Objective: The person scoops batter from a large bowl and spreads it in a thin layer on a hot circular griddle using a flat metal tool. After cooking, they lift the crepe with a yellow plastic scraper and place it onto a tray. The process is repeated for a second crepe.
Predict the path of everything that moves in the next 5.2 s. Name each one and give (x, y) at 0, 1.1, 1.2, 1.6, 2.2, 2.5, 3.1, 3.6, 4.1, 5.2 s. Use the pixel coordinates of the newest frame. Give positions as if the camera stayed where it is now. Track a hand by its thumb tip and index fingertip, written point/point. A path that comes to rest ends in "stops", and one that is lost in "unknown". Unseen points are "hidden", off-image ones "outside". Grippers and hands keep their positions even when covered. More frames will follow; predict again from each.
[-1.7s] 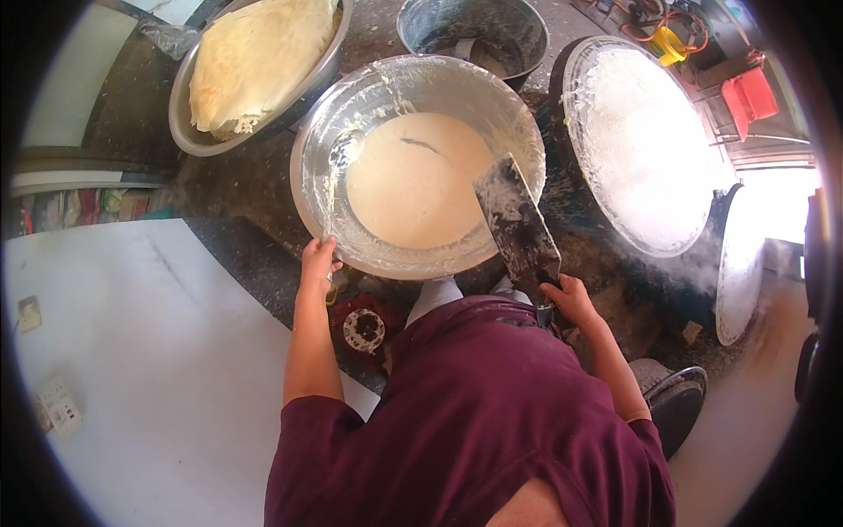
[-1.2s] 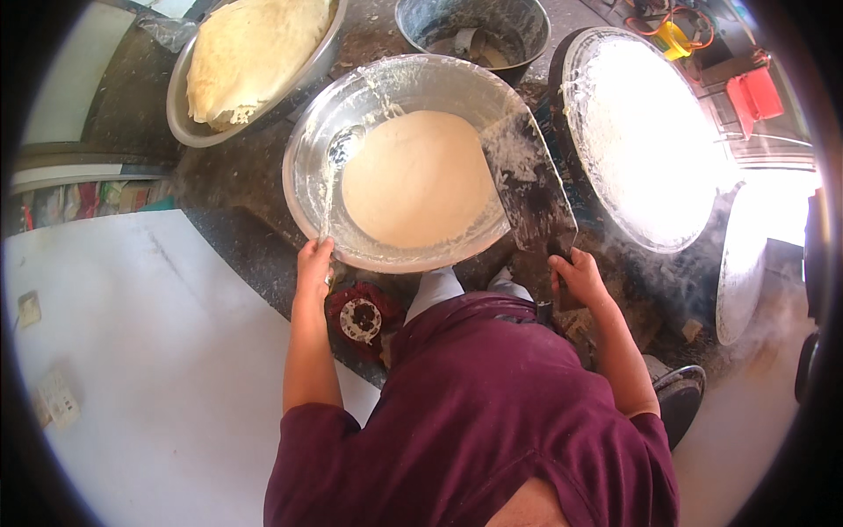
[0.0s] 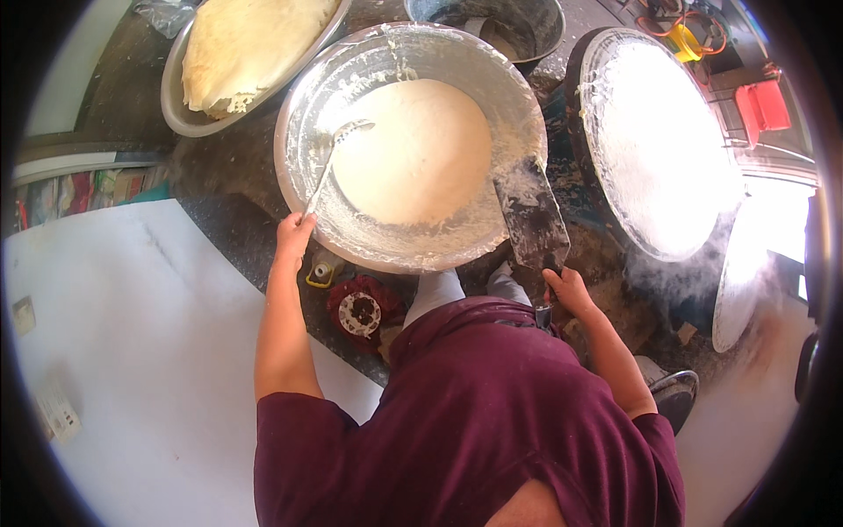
large steel batter bowl: (411, 149) (410, 167) (410, 171) (408, 164) (413, 133) (388, 131) (405, 114) stops
long metal ladle: (329, 161) (353, 204) (354, 208) (348, 193) (336, 106) (330, 102) (366, 144) (432, 202) (449, 173) (443, 162)
flat metal batter spreader: (532, 220) (520, 219) (521, 217) (523, 223) (491, 211) (480, 217) (497, 214) (532, 230) (545, 213) (509, 185)
left hand: (314, 216)/(314, 223) (335, 263)/(334, 264) (342, 273)/(341, 273) (339, 267)/(333, 265) (302, 172)/(294, 167) (289, 160)/(281, 154) (338, 220)/(334, 220) (427, 229)/(428, 228) (444, 191)/(450, 195) (410, 210)/(418, 200)
right hand: (543, 277)/(548, 285) (532, 271)/(534, 278) (535, 268)/(536, 277) (535, 270)/(538, 281) (499, 260)/(501, 274) (489, 262)/(493, 276) (517, 269)/(521, 272) (553, 278)/(553, 292) (568, 259)/(571, 275) (533, 223)/(533, 245)

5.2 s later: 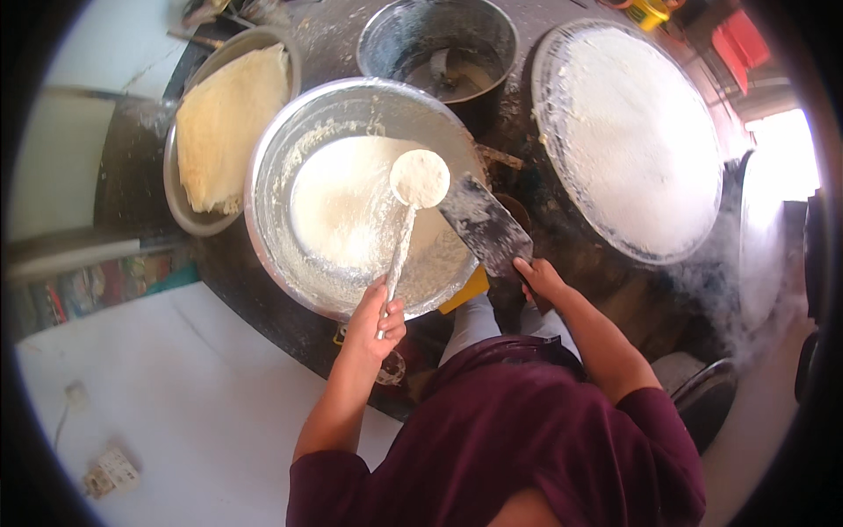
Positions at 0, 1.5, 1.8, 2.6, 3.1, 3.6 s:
long metal ladle: (406, 235) (756, 265) (756, 258) (674, 147) (427, 238) (435, 235)
flat metal batter spreader: (489, 229) (741, 317) (739, 306) (741, 326) (742, 300) (732, 280)
left hand: (383, 286)/(391, 274) (733, 277)/(740, 267) (735, 272)/(737, 260) (643, 187)/(650, 191) (425, 252)/(423, 246) (447, 257)/(434, 255)
right hand: (518, 262)/(524, 282) (727, 344)/(726, 347) (722, 340)/(728, 344) (724, 343)/(728, 349) (725, 330)/(731, 335) (720, 314)/(730, 315)

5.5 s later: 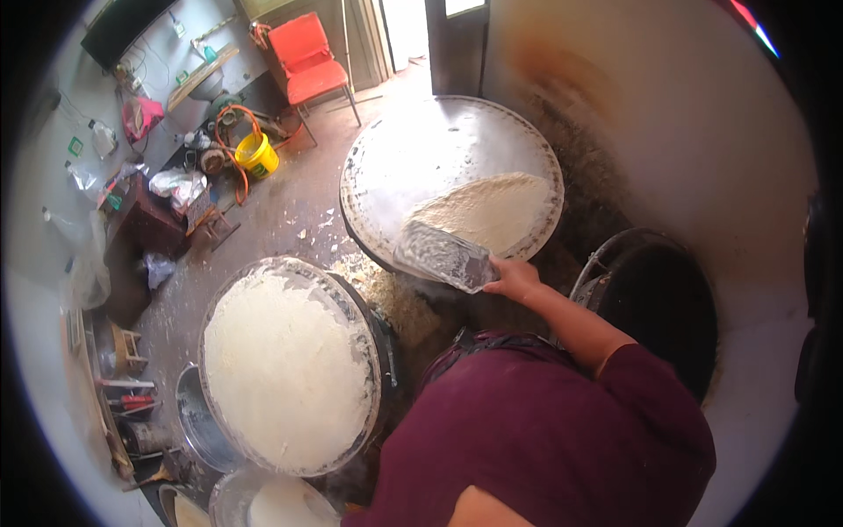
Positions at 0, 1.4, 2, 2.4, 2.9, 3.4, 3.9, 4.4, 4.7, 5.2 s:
flat metal batter spreader: (447, 257) (440, 230) (428, 239) (551, 189) (509, 176) (416, 221) (474, 182) (548, 164) (412, 210) (515, 154)
left hand: (407, 417)/(408, 415) (417, 336)/(419, 332) (385, 315)/(388, 314) (394, 343)/(398, 339) (376, 356)/(381, 355) (384, 352)/(389, 346) (393, 342)/(401, 339) (389, 342)/(396, 339) (386, 341)/(391, 336) (387, 336)/(396, 334)
right hand: (497, 278)/(500, 256) (492, 254)/(492, 224) (478, 258)/(479, 232) (559, 215)/(561, 221) (536, 213)/(544, 194) (468, 236)/(465, 210) (504, 209)/(508, 207) (558, 187)/(564, 188) (461, 219)/(458, 200) (525, 179)/(528, 187)

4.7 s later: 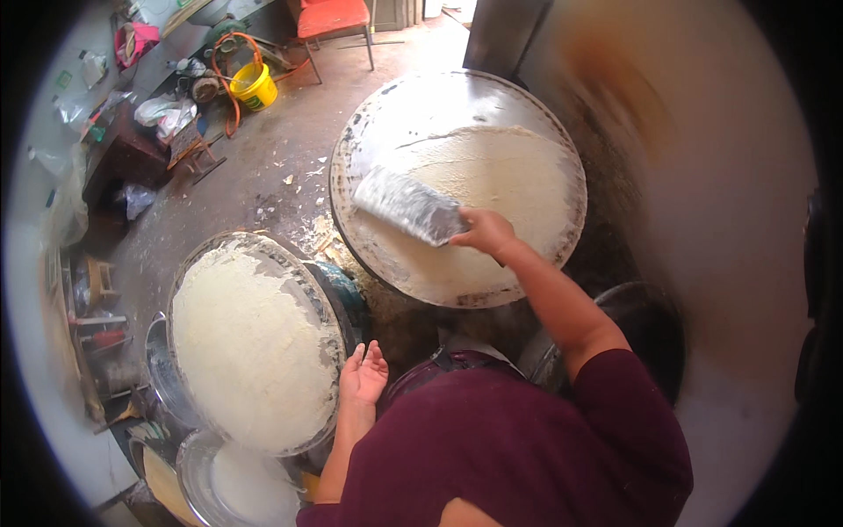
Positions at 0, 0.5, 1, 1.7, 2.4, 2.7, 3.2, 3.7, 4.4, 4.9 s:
flat metal batter spreader: (411, 208) (544, 171) (539, 155) (519, 139) (502, 127) (498, 125) (538, 130) (433, 117) (570, 150) (504, 112)
left hand: (358, 351)/(364, 343) (359, 347)/(370, 345) (362, 346)/(372, 344) (362, 356)/(367, 348) (360, 353)/(368, 348) (360, 348)/(370, 347) (364, 348)/(373, 347) (365, 351)/(371, 345) (369, 348)/(374, 340) (356, 366)/(362, 362)
right hand: (465, 233)/(466, 208) (547, 204)/(547, 210) (547, 197)/(561, 182) (536, 182)/(552, 169) (524, 169)/(538, 153) (514, 166)/(515, 171) (547, 165)/(562, 158) (471, 147)/(480, 134) (577, 184)/(593, 184) (517, 140)/(529, 144)

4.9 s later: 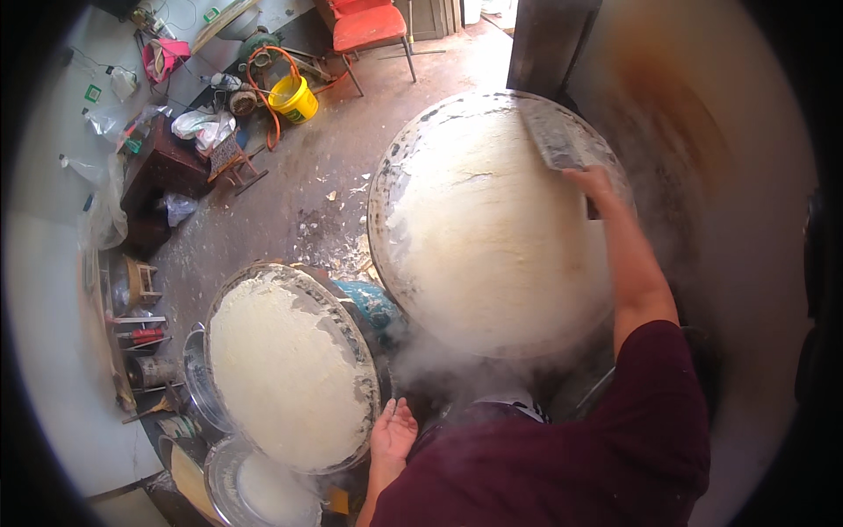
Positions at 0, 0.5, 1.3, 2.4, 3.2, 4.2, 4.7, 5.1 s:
flat metal batter spreader: (553, 141) (440, 181) (576, 137) (414, 248) (499, 232) (507, 199) (451, 221) (448, 229)
left hand: (388, 405)/(395, 402) (387, 405)/(393, 397) (391, 393)/(398, 389) (380, 392)/(386, 380) (372, 432)/(376, 419) (388, 397)/(392, 385) (385, 402)/(391, 391) (381, 415)/(387, 403)
right hand: (567, 173)/(579, 177) (473, 219)/(488, 206) (587, 170)/(596, 168) (451, 280)/(463, 263) (513, 268)/(513, 280) (529, 223)/(535, 245) (483, 248)/(492, 267) (482, 258)/(491, 270)

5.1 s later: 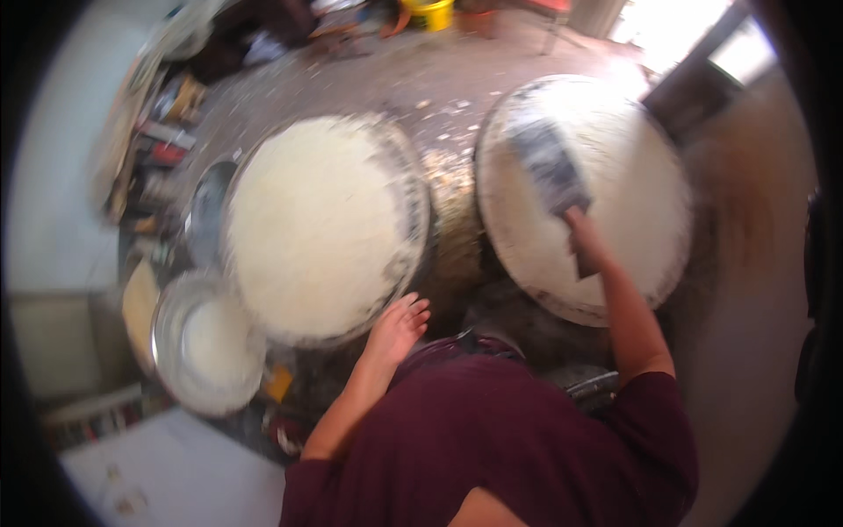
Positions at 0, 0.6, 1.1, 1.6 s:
flat metal batter spreader: (552, 171) (476, 241) (289, 304) (296, 317)
left hand: (406, 303)/(415, 295) (354, 345)/(361, 341) (290, 412)/(293, 405) (283, 412)/(287, 403)
right hand: (569, 210)/(565, 228) (493, 276)/(494, 292) (315, 316)/(337, 326) (327, 352)/(359, 350)

